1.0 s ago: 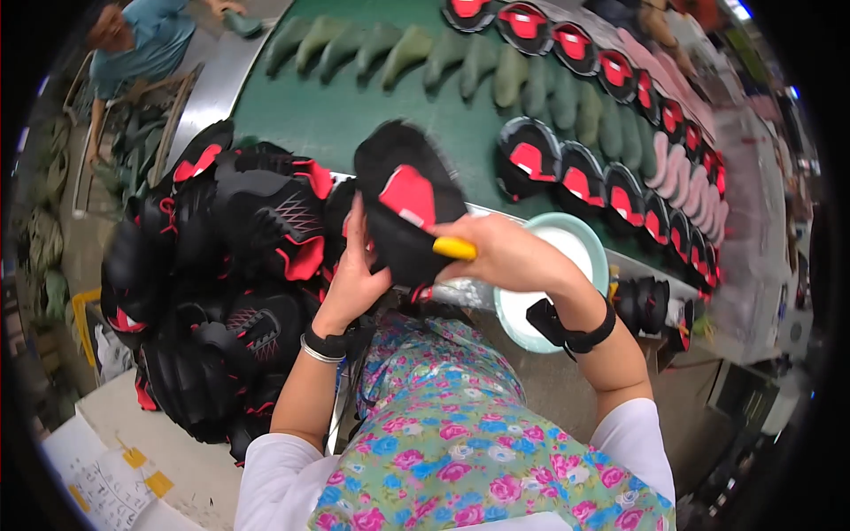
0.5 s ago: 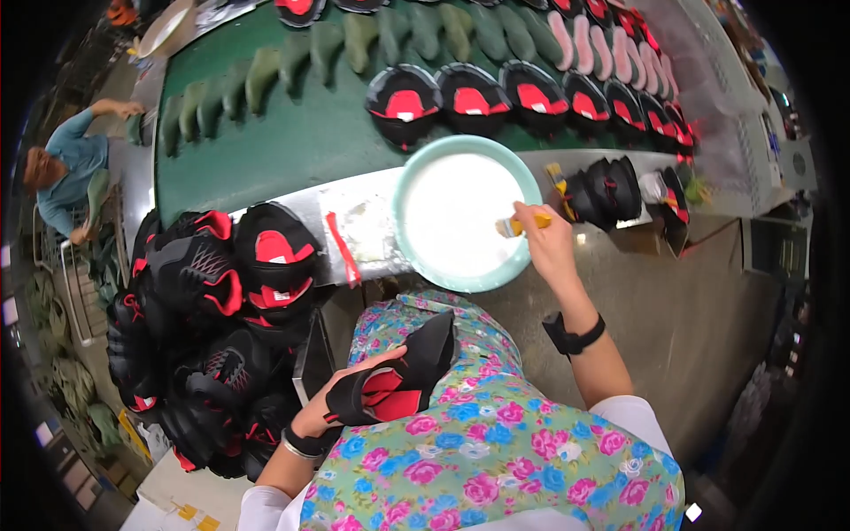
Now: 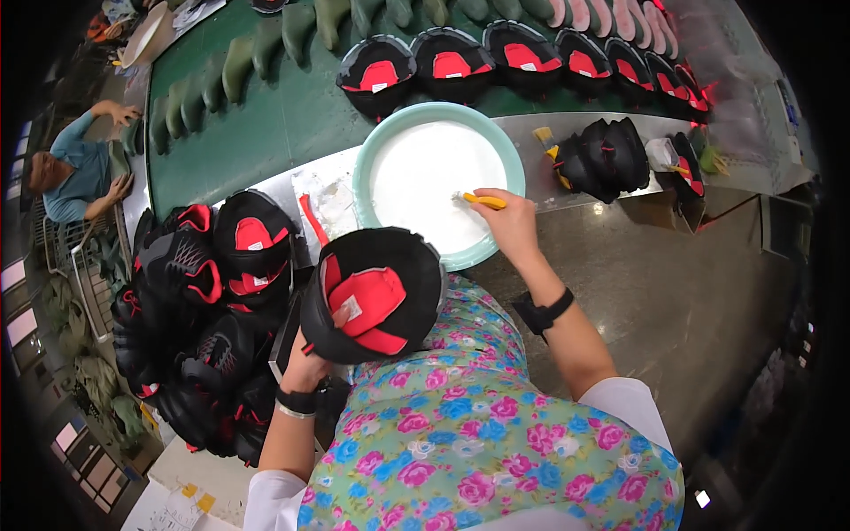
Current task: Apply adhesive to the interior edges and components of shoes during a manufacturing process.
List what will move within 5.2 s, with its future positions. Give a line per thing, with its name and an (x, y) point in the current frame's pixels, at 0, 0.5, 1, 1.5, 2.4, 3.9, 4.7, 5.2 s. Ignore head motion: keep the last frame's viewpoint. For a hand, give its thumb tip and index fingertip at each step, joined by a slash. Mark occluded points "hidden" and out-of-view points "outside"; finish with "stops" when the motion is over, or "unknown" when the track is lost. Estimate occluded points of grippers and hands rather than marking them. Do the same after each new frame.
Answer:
yellow-handled glue brush: (481, 200) (482, 211) (460, 293) (402, 185) (403, 176) (223, 218) (454, 222) (435, 221)
black shoe upper with red lining: (375, 295) (391, 273) (359, 240) (363, 267) (362, 251) (256, 182) (328, 101) (328, 101)
black shoe upper with red lining: (254, 232) (254, 232) (254, 232) (254, 232) (254, 232) (256, 264) (338, 357) (370, 280)
left hand: (348, 313)/(343, 292) (362, 296)/(360, 269) (324, 274)/(314, 250) (313, 293)/(311, 272) (295, 258)/(302, 245) (240, 299)/(226, 279) (301, 382)/(311, 359) (337, 306)/(340, 275)
right hand: (473, 206)/(478, 194) (471, 216)/(477, 206) (453, 291)/(462, 288) (398, 201)/(399, 186) (393, 167)/(414, 175) (228, 248)/(221, 226) (444, 220)/(453, 219) (435, 230)/(436, 214)

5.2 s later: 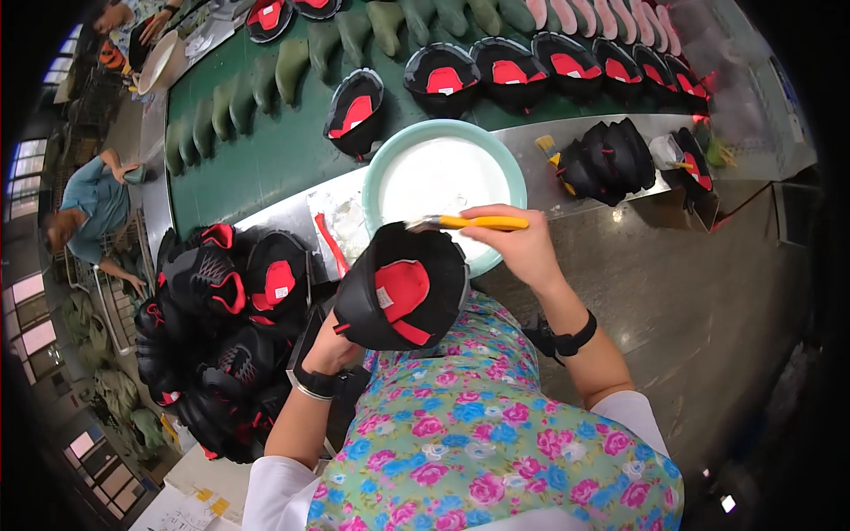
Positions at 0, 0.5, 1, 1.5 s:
yellow-handled glue brush: (471, 223) (494, 243) (463, 234) (286, 277)
black shoe upper with red lining: (402, 288) (387, 260) (357, 249) (383, 308)
left hand: (374, 311)/(376, 281) (349, 282)/(353, 261) (320, 278)/(318, 248) (336, 291)/(345, 266)
right hand: (472, 231)/(472, 216) (486, 235)/(495, 243) (453, 234)/(465, 234) (304, 286)/(289, 270)

